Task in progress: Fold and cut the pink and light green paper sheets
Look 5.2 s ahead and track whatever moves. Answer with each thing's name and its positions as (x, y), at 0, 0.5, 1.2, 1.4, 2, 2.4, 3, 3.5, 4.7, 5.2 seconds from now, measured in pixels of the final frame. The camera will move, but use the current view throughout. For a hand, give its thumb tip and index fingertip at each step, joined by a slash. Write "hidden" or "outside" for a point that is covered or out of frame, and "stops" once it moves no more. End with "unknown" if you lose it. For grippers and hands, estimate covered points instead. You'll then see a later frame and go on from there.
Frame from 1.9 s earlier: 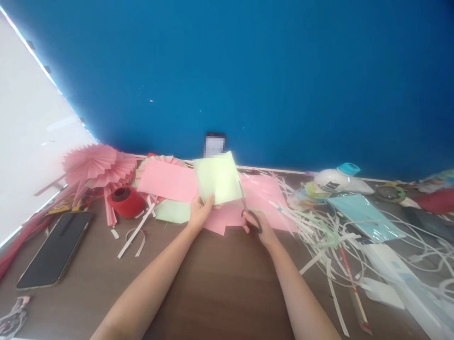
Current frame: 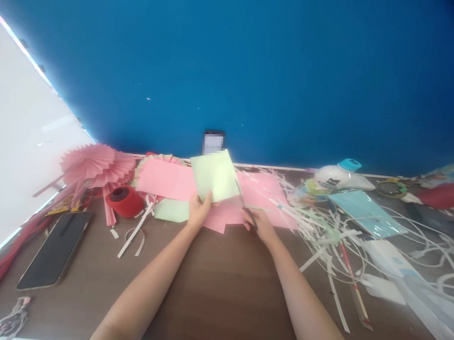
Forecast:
light green paper square: (216, 177) (215, 177) (215, 176) (215, 177) (214, 177) (215, 178) (220, 180) (220, 180) (225, 182) (225, 183)
left hand: (212, 192)/(212, 190) (212, 191)/(211, 189) (212, 191)/(211, 190) (212, 192)/(211, 191) (212, 192)/(211, 190) (212, 192)/(211, 191) (217, 194)/(216, 193) (217, 195)/(218, 194) (220, 197)/(220, 196) (221, 197)/(221, 197)

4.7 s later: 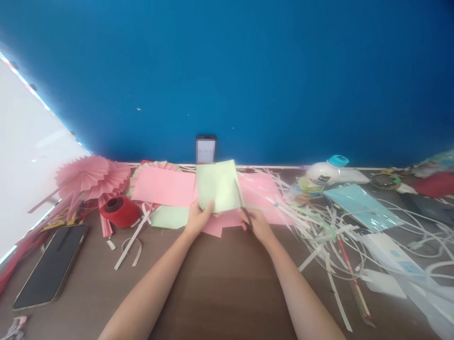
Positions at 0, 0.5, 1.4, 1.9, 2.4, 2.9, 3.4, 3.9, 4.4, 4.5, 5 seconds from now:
light green paper square: (218, 186) (218, 186) (218, 186) (218, 186) (220, 188) (223, 192) (224, 192) (224, 192) (227, 195) (229, 197) (233, 200)
dark-handled scissors: (243, 204) (243, 204) (242, 204) (242, 204) (245, 205) (247, 204) (246, 204) (246, 203) (249, 202) (250, 202) (255, 201)
left hand: (214, 201)/(215, 200) (215, 201)/(216, 201) (215, 202)/(215, 201) (215, 201)/(215, 200) (217, 203)/(217, 203) (219, 206)/(220, 210) (220, 206)/(220, 209) (219, 206)/(220, 208) (221, 208)/(221, 209) (223, 209)/(222, 209) (224, 214)/(225, 213)
right hand: (238, 210)/(246, 225) (238, 209)/(246, 225) (238, 209)/(247, 223) (237, 210)/(247, 224) (239, 209)/(248, 224) (240, 207)/(248, 224) (240, 207)/(249, 224) (241, 208)/(250, 224) (242, 206)/(250, 221) (243, 206)/(253, 220) (248, 203)/(257, 215)

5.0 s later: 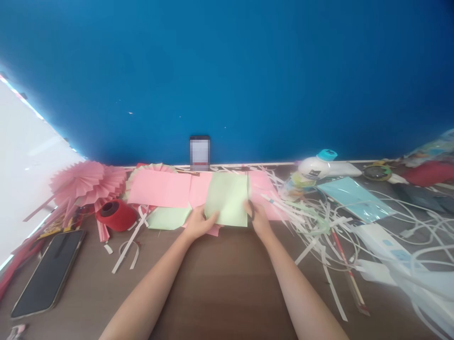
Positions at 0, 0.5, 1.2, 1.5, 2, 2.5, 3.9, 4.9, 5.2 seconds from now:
light green paper square: (227, 198) (227, 198) (226, 198) (226, 198) (207, 185) (186, 184) (205, 191) stops
dark-handled scissors: (249, 198) (249, 198) (248, 199) (247, 198) (261, 198) (281, 195) (254, 202) (248, 204) (248, 203)
narrow light green paper strip: hidden hidden hidden hidden hidden (256, 206) (237, 193) (246, 196) (246, 196)
left hand: (219, 213)/(221, 212) (219, 213)/(222, 212) (219, 212)/(221, 211) (219, 212)/(220, 211) (204, 199)/(205, 199) (202, 197)/(206, 198) (241, 203)/(234, 195) (248, 209)/(245, 195) (248, 209)/(246, 195)
right hand: (242, 201)/(251, 212) (242, 200)/(251, 212) (240, 201)/(250, 213) (240, 201)/(250, 213) (259, 196)/(251, 210) (271, 197)/(273, 201) (248, 205)/(250, 214) (244, 204)/(248, 216) (244, 203)/(248, 216)

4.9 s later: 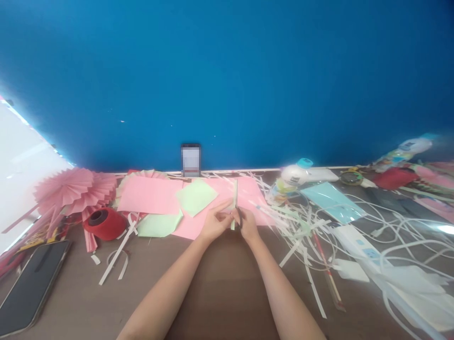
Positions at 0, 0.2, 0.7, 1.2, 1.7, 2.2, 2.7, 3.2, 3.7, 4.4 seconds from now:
dark-handled scissors: (236, 209) (236, 208) (236, 209) (237, 210) (267, 204) (264, 205) (261, 206) (258, 206) (250, 204) (252, 204)
narrow light green paper strip: (234, 201) (234, 202) (233, 202) (233, 202) (237, 210) (239, 213) (236, 214) (235, 212) (223, 212) (231, 213)
left hand: (235, 214)/(233, 200) (235, 214)/(234, 201) (233, 215)/(232, 200) (232, 215)/(232, 200) (220, 206)/(218, 195) (223, 213)/(228, 206) (223, 212)/(222, 213) (221, 211)/(220, 212) (220, 201)/(216, 201) (231, 216)/(232, 213)
right hand: (232, 209)/(236, 221) (232, 208)/(236, 220) (230, 210)/(236, 221) (230, 209)/(235, 220) (259, 201)/(256, 206) unknown

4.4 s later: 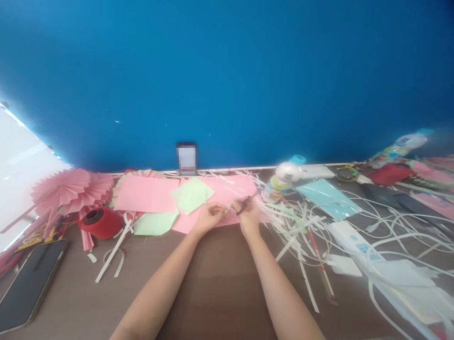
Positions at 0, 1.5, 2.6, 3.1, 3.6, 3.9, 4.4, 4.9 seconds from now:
light green paper square: (192, 195) (192, 195) (192, 194) (194, 198) (169, 191) (151, 190) (143, 194) (143, 196)
dark-handled scissors: (246, 201) (246, 199) (236, 198) (233, 201) stops
narrow light green paper strip: (226, 211) (219, 203) (209, 218) (209, 230) (214, 231) hidden hidden hidden
creased pink paper sheet: (147, 195) (147, 195) (147, 195) (147, 195) (137, 195) (130, 192) (123, 192) (123, 192)
flat pink paper sheet: (185, 220) (185, 220) (185, 220) (185, 220) (185, 220) (186, 217) (190, 219) (203, 226)
left hand: (225, 213)/(227, 210) (220, 205)/(216, 189) (191, 210)/(191, 204) (194, 215)/(194, 216) (174, 211)/(174, 204) (163, 209)/(159, 202) (166, 216)/(156, 204) (200, 242)/(197, 224)
right hand: (234, 201)/(240, 200) (235, 200)/(240, 201) (238, 203)/(241, 197) (207, 222)/(202, 212) (220, 227)/(202, 216) (218, 223)/(206, 218) (213, 234)/(208, 221) (230, 229)/(223, 217)

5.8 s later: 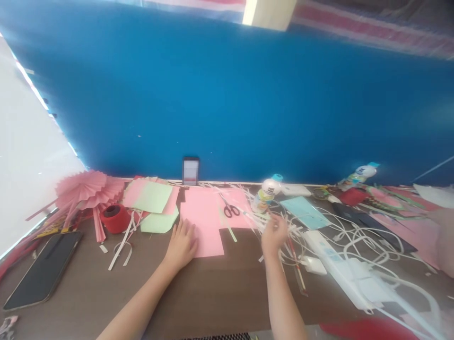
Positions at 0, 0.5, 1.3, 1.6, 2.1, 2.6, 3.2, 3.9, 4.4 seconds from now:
light green paper square: (153, 197) (153, 197) (154, 198) (149, 192) (156, 196) (150, 198) (143, 191) (144, 196) (144, 196)
creased pink paper sheet: (136, 193) (136, 193) (136, 193) (136, 193) (136, 193) (135, 193) (134, 190) (164, 192) (164, 192)
thin tape roll: hidden hidden hidden hidden hidden (163, 197) (163, 197) (168, 208) (195, 206)
left hand: (194, 239)/(195, 226) (189, 236)/(190, 223) (168, 217)/(167, 215) (159, 214)/(157, 205) (174, 218)/(174, 212) (165, 213)/(162, 207) (155, 212)/(151, 201) (168, 216)/(170, 209) (172, 219)/(180, 211)
right hand: (272, 220)/(270, 215) (241, 222)/(235, 220) (232, 224)/(228, 223) (231, 224)/(228, 225) (230, 226)/(227, 227) (231, 226)/(227, 227) (203, 217)/(196, 216) (172, 203)/(168, 203) (205, 204)/(203, 204)

